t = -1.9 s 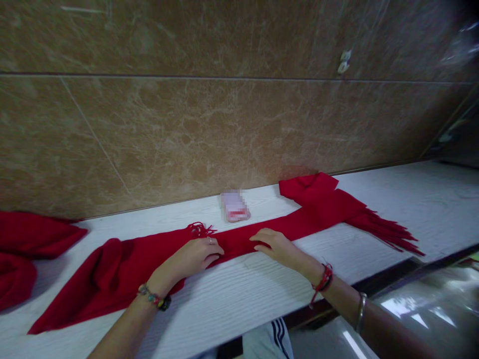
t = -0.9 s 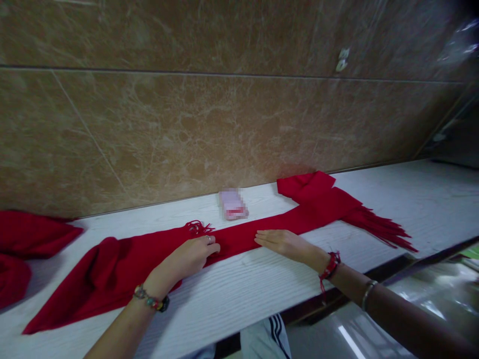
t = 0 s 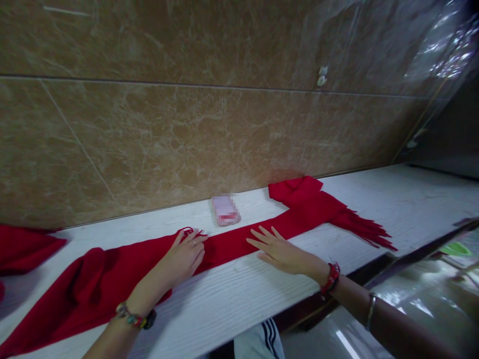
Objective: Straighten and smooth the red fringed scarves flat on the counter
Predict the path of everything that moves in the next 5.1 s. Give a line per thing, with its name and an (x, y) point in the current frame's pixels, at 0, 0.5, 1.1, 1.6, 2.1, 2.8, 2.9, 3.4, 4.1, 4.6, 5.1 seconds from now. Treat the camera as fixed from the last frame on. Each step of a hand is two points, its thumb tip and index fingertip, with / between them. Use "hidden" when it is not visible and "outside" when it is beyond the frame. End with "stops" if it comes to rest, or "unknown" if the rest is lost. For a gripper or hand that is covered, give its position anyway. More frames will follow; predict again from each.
long red fringed scarf: (228, 245) (239, 241) (238, 242) (222, 249) (220, 249) (220, 249) stops
left hand: (206, 253)/(212, 250) (217, 266)/(214, 246) (210, 253)/(210, 254) (204, 264)/(207, 261) (199, 262)/(210, 258) (198, 263)/(200, 268) (199, 263)/(201, 268) (200, 268)/(203, 271) (215, 267)/(219, 252) (206, 263)/(208, 257) (199, 252)/(204, 251)
right hand: (256, 256)/(245, 241) (264, 242)/(260, 226) (264, 238)/(257, 223) (240, 258)/(232, 243) (236, 257)/(225, 254) (235, 258)/(229, 258) (233, 258)/(228, 258) (235, 260)/(231, 261) (230, 270)/(222, 258) (234, 269)/(230, 245) (230, 266)/(226, 243)

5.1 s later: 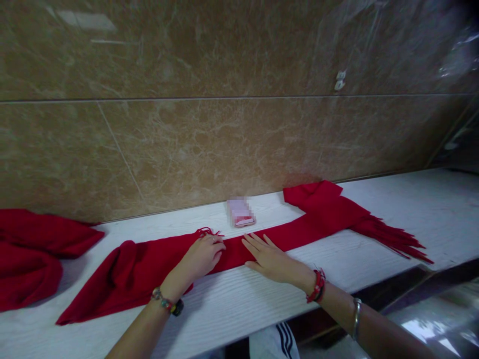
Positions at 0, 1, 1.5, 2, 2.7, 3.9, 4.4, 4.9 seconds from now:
long red fringed scarf: (235, 251) (222, 249) (232, 247) (244, 243) (316, 192) (322, 215) stops
left hand: (217, 249)/(222, 249) (228, 234)/(230, 233) (233, 234)/(238, 226) (249, 228)/(251, 225) (332, 170)/(337, 164) (342, 190)/(336, 178) (344, 191)/(337, 183) (343, 191)/(343, 185)
right hand: (247, 265)/(243, 243) (239, 258)/(231, 250) (249, 254)/(242, 247) (267, 250)/(260, 247) (366, 179)/(354, 179) (367, 204)/(355, 192) (367, 203)/(357, 197) (368, 204)/(358, 199)

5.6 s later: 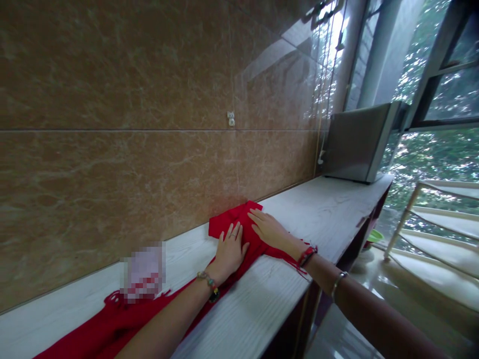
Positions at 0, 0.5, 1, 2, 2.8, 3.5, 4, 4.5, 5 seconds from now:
long red fringed scarf: (228, 269) (205, 291) (153, 349) outside (143, 352) (155, 342) (141, 337) (164, 323) (146, 343)
left hand: (247, 243)/(242, 227) (216, 279)/(209, 258) outside/(65, 339) outside outside outside outside outside outside
right hand: (256, 227)/(248, 217) (250, 234)/(245, 224) (130, 341)/(123, 321) (141, 324)/(114, 319) (140, 324)/(125, 306) (156, 313)/(140, 295) (158, 299)/(144, 291) (161, 297)/(144, 288) (152, 321)/(148, 326)

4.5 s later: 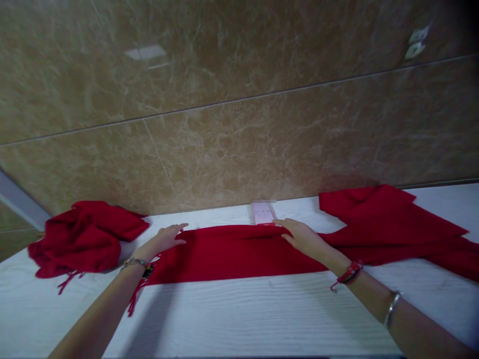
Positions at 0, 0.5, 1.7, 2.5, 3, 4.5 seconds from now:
long red fringed scarf: (284, 252) (281, 257) (273, 260) (276, 257) stops
left hand: (183, 240)/(188, 227) (161, 247)/(164, 247) (149, 284)/(165, 277) (233, 273)/(236, 272) (233, 274)/(237, 276) (221, 279)/(233, 283)
right hand: (284, 234)/(271, 223) (287, 246)/(283, 248) (290, 272)/(282, 268) (258, 272)/(255, 270) (256, 270)/(256, 276) (257, 280)/(256, 282)

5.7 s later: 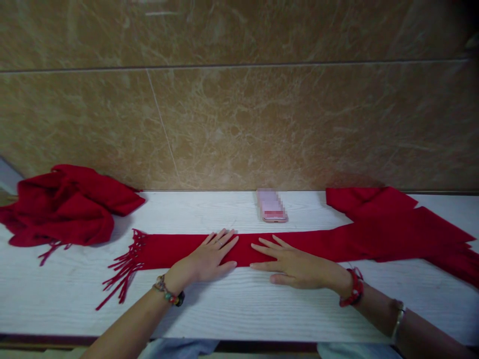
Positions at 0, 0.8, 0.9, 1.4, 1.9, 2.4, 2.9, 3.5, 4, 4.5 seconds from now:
long red fringed scarf: (288, 246) (268, 245) (272, 245) (275, 245) (264, 245) (285, 247) (279, 250) (265, 252) stops
right hand: (271, 280)/(251, 263) (311, 251)/(302, 233) (323, 250)/(314, 232) (330, 253)/(328, 235) (278, 259)/(276, 234) (240, 260)/(236, 237) (237, 263)/(232, 242) (189, 265)/(188, 261) (194, 260)/(187, 260) (190, 263)/(190, 267)

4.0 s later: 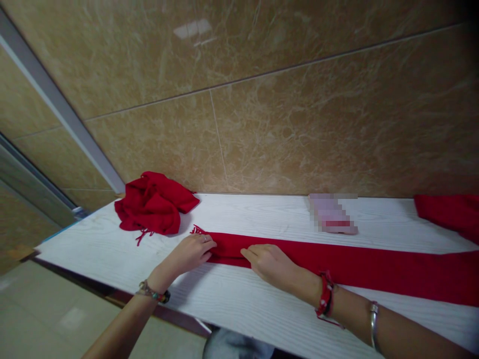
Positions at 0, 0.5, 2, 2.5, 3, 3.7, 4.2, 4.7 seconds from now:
long red fringed scarf: (329, 263) (331, 265) (321, 262) (319, 264) (320, 263) (322, 264) (322, 265) (327, 266)
left hand: (209, 252)/(216, 248) (206, 252)/(213, 250) (211, 224)/(215, 221) (208, 243)/(212, 218) (178, 231)/(188, 214) (198, 250)/(203, 250) (195, 257)/(204, 258) (201, 249)/(214, 246)
right hand: (251, 259)/(243, 258) (249, 261)/(248, 265) (238, 241)/(232, 236) (238, 238)/(231, 238) (231, 244)/(223, 245) (229, 259)/(226, 264) (230, 267)/(230, 272) (231, 277)/(225, 263)

